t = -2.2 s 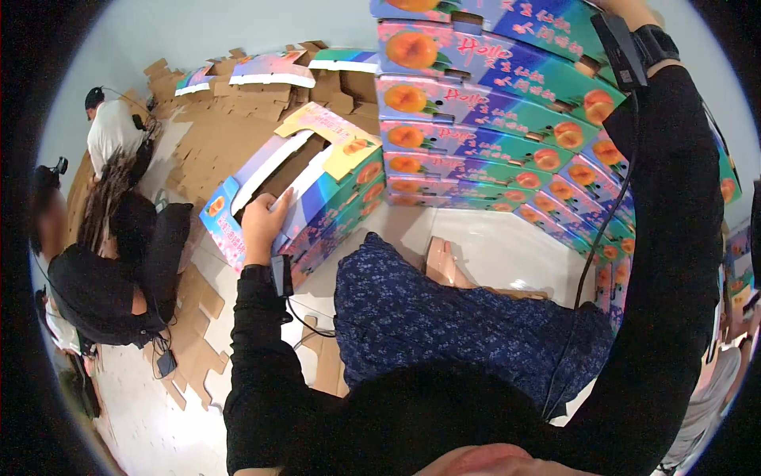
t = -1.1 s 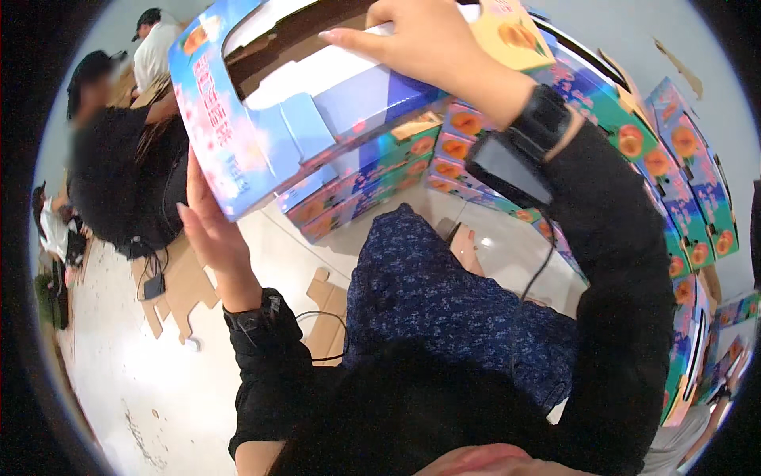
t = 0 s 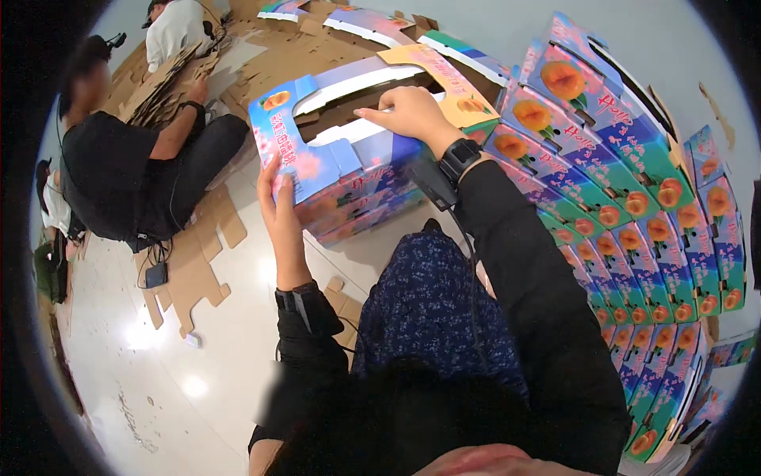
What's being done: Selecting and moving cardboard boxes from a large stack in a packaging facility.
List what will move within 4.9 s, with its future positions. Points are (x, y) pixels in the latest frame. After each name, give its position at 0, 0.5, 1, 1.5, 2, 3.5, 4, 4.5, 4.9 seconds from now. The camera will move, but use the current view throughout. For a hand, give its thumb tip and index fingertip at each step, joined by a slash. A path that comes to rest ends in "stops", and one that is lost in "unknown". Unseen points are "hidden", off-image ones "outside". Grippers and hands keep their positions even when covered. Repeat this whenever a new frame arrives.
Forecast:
colorful peach-print cardboard box: (369, 125) (367, 126) (387, 127) stops
colorful peach-print cardboard box: (718, 217) (718, 217) (718, 217) (718, 217) (718, 217) (716, 371) (688, 393) (688, 392) (694, 386)
left hand: (285, 179)/(279, 157) (274, 179)/(274, 157) (315, 143)/(276, 129) (643, 134)/(659, 95) (630, 117)/(623, 97) stops
right hand: (360, 116)/(386, 119) (408, 144)/(417, 131) (567, 301)/(571, 297) (554, 313)/(556, 304) (631, 291)/(638, 287) unknown

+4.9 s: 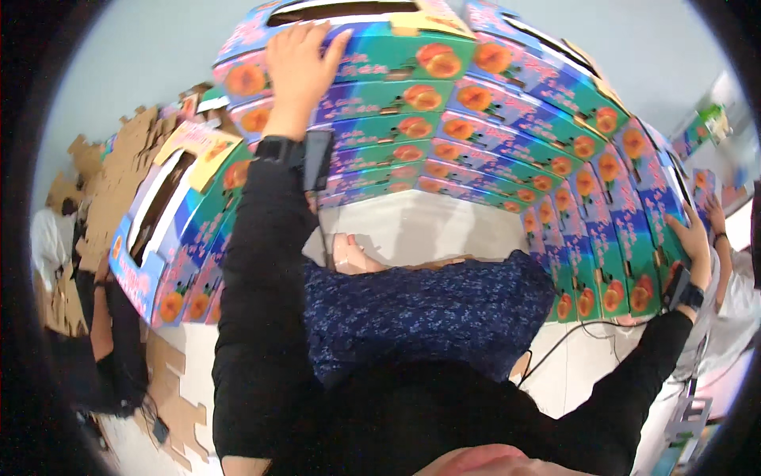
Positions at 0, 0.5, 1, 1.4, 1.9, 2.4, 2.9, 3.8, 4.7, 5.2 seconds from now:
left hand: (346, 36)/(329, 23) (341, 80)/(308, 28) (337, 210)/(328, 190) (335, 215)/(328, 197) (344, 227)/(344, 211) (347, 232)/(347, 224) (350, 231)/(349, 225) (355, 235)/(355, 230) (330, 205)/(325, 187) (330, 198)/(311, 178)
right hand: (671, 221)/(686, 205) (548, 218)/(549, 198) (422, 242)/(420, 225) (429, 250)/(429, 239) (466, 220)/(469, 206) (460, 228)/(465, 216) (472, 182)/(472, 176) (474, 178)/(473, 168) (467, 203)/(466, 197) (464, 207)/(463, 202)

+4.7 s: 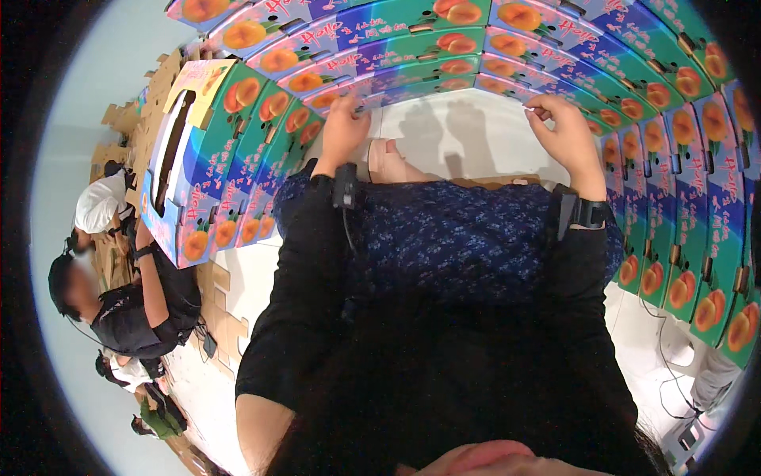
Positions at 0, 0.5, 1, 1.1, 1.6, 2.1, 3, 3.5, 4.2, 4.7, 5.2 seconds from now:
left hand: (365, 109)/(357, 89) (365, 100)/(342, 80) (363, 88)/(349, 79) (363, 88)/(348, 79) (364, 88)/(350, 77) (361, 88)/(352, 78) (358, 89)/(352, 80) (353, 86)/(348, 80) (278, 128)/(280, 124) (273, 116)/(279, 111) (277, 118)/(280, 114)
right hand: (531, 114)/(531, 106) (527, 118)/(527, 111) (524, 121)/(524, 113) (521, 122)/(522, 114) (519, 123)/(521, 116) (518, 126)/(520, 117) (518, 125)/(520, 116) (516, 127)/(519, 119) stops

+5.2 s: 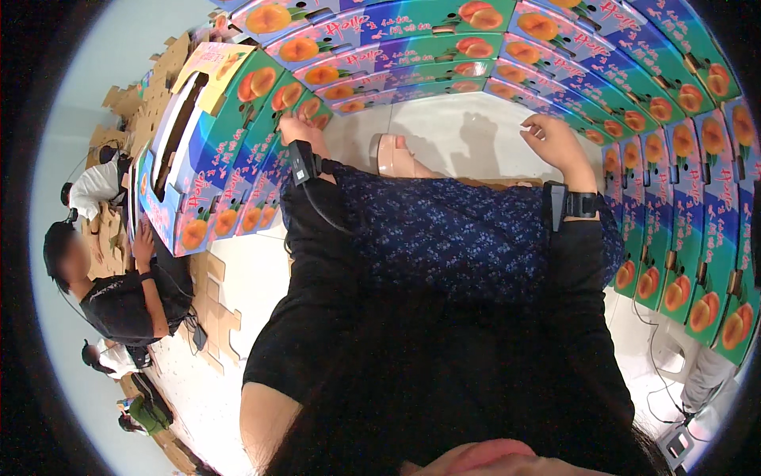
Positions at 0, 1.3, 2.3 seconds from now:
left hand: (285, 109)/(288, 105) (303, 80)/(271, 95) (303, 85)/(257, 112)

